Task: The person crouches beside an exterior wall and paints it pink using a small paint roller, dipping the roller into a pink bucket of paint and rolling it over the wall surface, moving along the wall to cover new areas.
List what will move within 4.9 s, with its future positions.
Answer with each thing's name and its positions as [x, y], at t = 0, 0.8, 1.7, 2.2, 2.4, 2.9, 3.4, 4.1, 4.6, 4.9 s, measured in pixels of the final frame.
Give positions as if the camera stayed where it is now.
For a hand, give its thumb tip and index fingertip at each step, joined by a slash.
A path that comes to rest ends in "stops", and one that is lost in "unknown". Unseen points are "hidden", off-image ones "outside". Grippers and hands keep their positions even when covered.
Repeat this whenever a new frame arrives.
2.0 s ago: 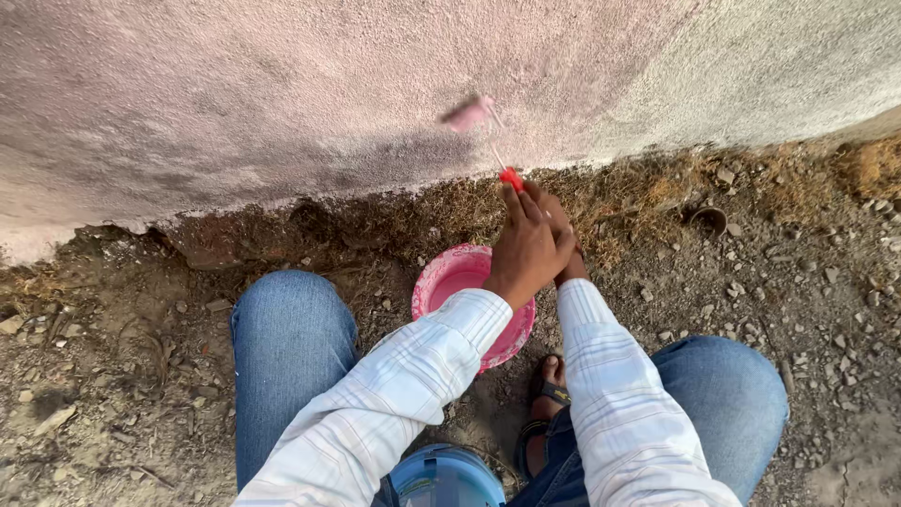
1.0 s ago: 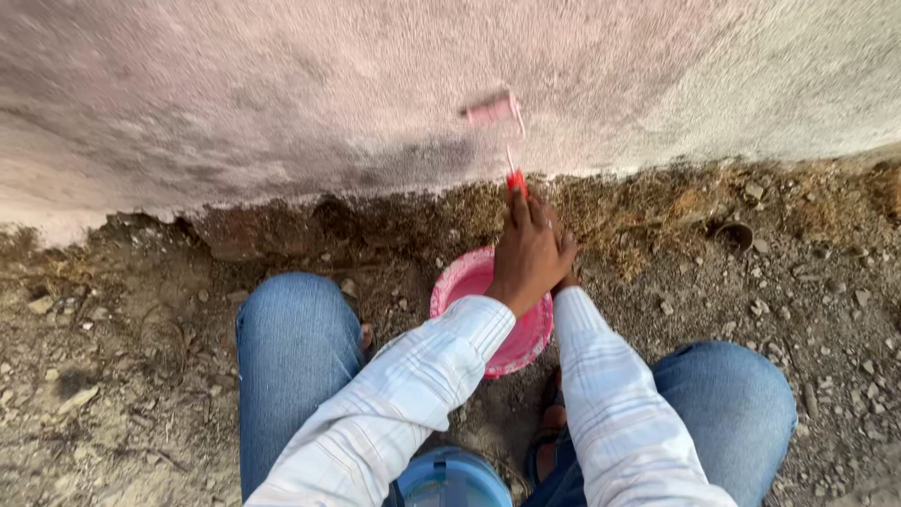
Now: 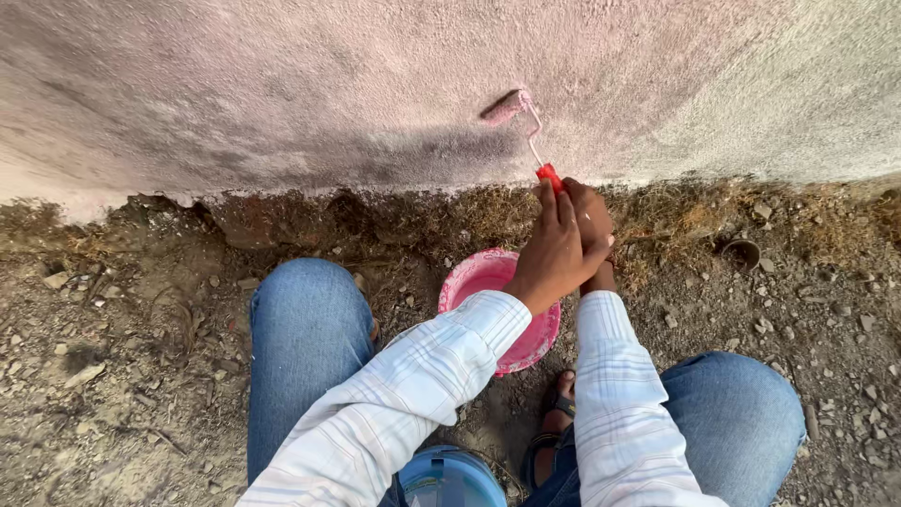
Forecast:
small paint roller with red handle: [532, 142] [503, 153] [459, 172] [485, 161] [454, 179] [479, 168] [458, 188] [481, 176] [462, 191] [497, 169]
left hand: [607, 236]/[554, 186] [585, 212]/[529, 172] [547, 194]/[477, 164] [557, 219]/[491, 168] [512, 212]/[474, 188] [534, 210]/[503, 196] [505, 204]/[489, 203] [526, 209]/[511, 205] [503, 207]/[493, 209] [542, 207]/[524, 192]
right hand: [545, 192]/[542, 181] [525, 185]/[528, 168] [488, 194]/[484, 178] [501, 192]/[504, 184] [475, 198]/[478, 193] [495, 194]/[484, 197] [463, 209]/[471, 205] [495, 199]/[502, 199] [470, 208]/[480, 205] [502, 201]/[513, 194]

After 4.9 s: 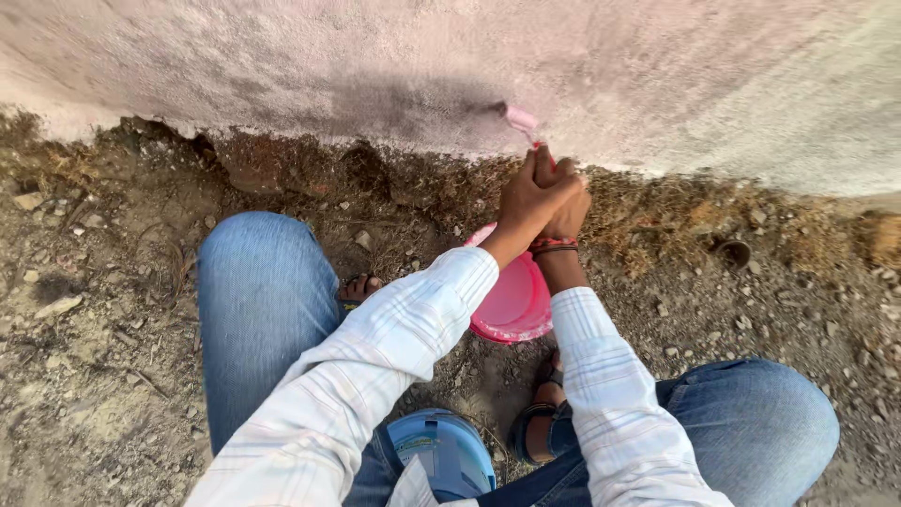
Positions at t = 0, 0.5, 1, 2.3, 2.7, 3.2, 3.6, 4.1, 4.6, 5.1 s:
small paint roller with red handle: [532, 138] [557, 270] hidden [539, 303] [544, 284] [819, 106] outside outside outside [890, 40]
left hand: [580, 180]/[558, 164] [550, 168]/[537, 214] [532, 208]/[505, 227] [494, 217]/[474, 200] [495, 205]/[473, 190] [654, 216]/[658, 182] outside outside outside [879, 183]/outside
right hand: [529, 172]/[540, 167] [571, 270]/[580, 261] [513, 273]/[520, 280] [542, 307]/[546, 300] [555, 287]/[561, 283] [822, 163]/[828, 144] [880, 120]/outside [854, 106]/[864, 86] [826, 118]/[834, 100] [788, 124]/[794, 108]

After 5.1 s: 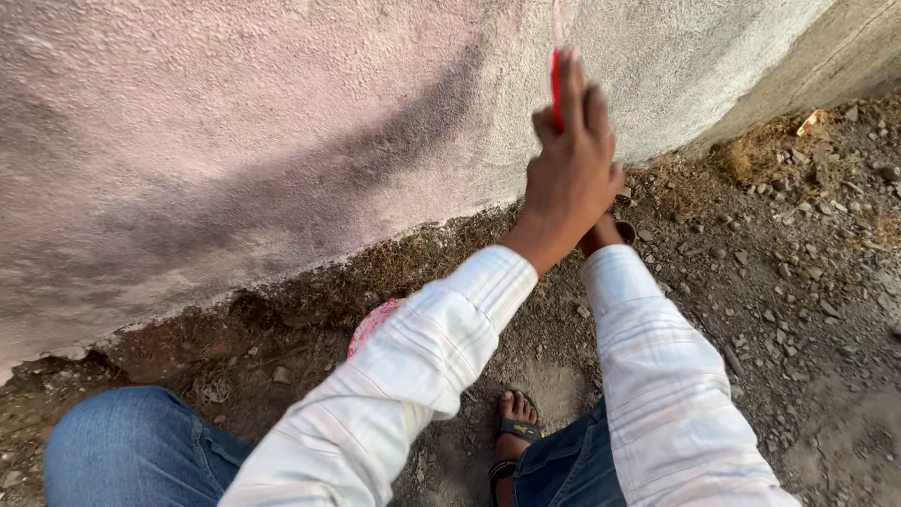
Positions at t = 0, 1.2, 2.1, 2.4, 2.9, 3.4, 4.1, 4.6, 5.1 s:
small paint roller with red handle: [558, 51] [537, 96] [502, 165] [504, 156] [494, 184] [487, 202] [484, 200] [481, 220] [481, 192]
left hand: [610, 154]/[590, 80] [582, 186]/[562, 120] [548, 242]/[519, 190] [544, 243]/[520, 187] [540, 258]/[512, 208] [546, 266]/[507, 215] [534, 232]/[504, 214] [524, 243]/[500, 235] [535, 233]/[494, 204]
right hand: [551, 130]/[550, 116] [532, 175]/[531, 166] [506, 225]/[507, 217] [503, 236]/[504, 229] [502, 241]/[503, 234] [500, 250]/[501, 244] [491, 227]/[491, 222] [484, 235]/[487, 226] [489, 214]/[490, 196]

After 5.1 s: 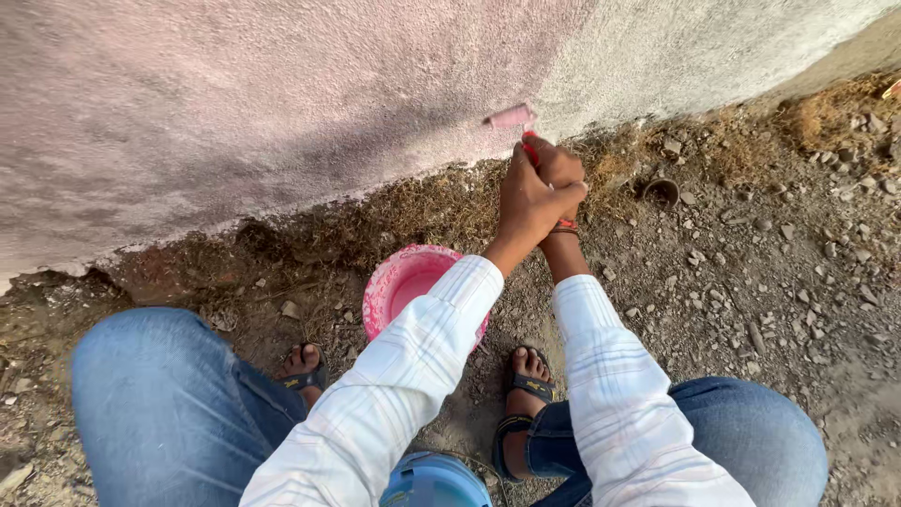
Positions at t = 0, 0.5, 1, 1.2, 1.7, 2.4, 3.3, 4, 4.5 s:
small paint roller with red handle: [525, 132] [530, 116] [515, 158] [515, 165] [522, 131] [561, 50] [556, 95] [578, 85] [548, 136]
left hand: [585, 187]/[539, 149] [598, 175]/[541, 129] [563, 199]/[529, 172] [559, 207]/[534, 185] [572, 189]/[538, 146] [624, 167]/[555, 61] [610, 186]/[555, 103] [661, 173]/[596, 94] [610, 192]/[575, 141]
right hand: [528, 160]/[532, 139] [538, 156]/[530, 138] [516, 175]/[513, 158] [512, 184]/[514, 167] [520, 157]/[516, 144] [548, 128]/[549, 91] [561, 162]/[552, 136] [634, 162]/[590, 133] [592, 157]/[567, 137]

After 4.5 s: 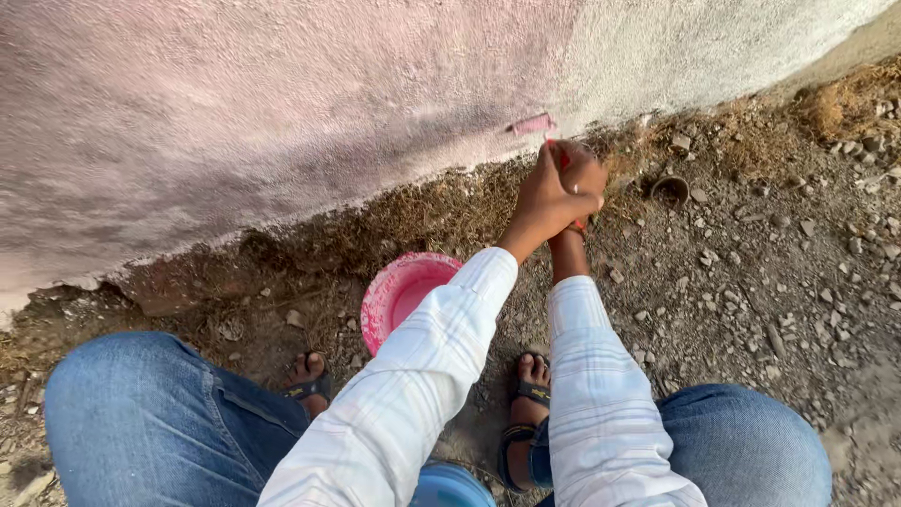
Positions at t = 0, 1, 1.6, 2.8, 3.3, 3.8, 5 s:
small paint roller with red handle: [545, 138] [531, 166] [528, 168] [596, 45] [615, 12] outside [633, 22]
left hand: [609, 195]/[571, 143] [582, 212]/[534, 170] [578, 223]/[535, 173] [622, 232]/[570, 142] [458, 346]/[452, 298] [469, 352]/[468, 300] [452, 337]/[449, 279]
right hand: [593, 158]/[567, 138] [559, 166]/[539, 154] [559, 166]/[546, 153] [585, 111]/[622, 64] [592, 68]/[622, 29] outside [620, 66]/[659, 11]

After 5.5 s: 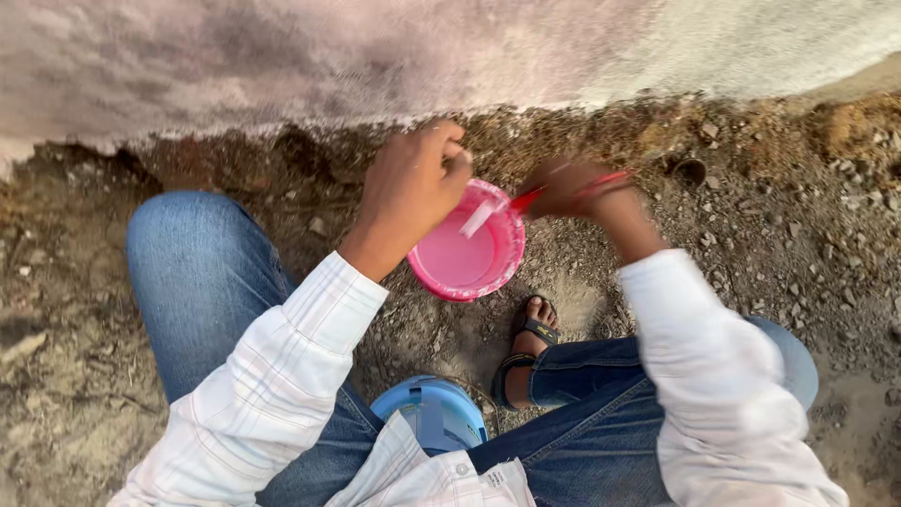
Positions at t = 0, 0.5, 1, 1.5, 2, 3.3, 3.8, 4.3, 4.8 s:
small paint roller with red handle: [507, 207] [494, 229] [483, 246] [494, 250] [638, 67] outside outside outside outside
left hand: [462, 158]/[460, 133] [460, 159]/[448, 123] [494, 164]/[483, 126] [506, 163]/[498, 127] [500, 169]/[496, 121] [507, 185]/[506, 138] [508, 187]/[508, 140] [513, 194]/[512, 144] [516, 191]/[515, 141]
right hand: [527, 211]/[522, 205] [476, 250]/[477, 248] [485, 250]/[475, 239] [505, 252]/[502, 254] [666, 108]/[662, 75] outside outside outside outside

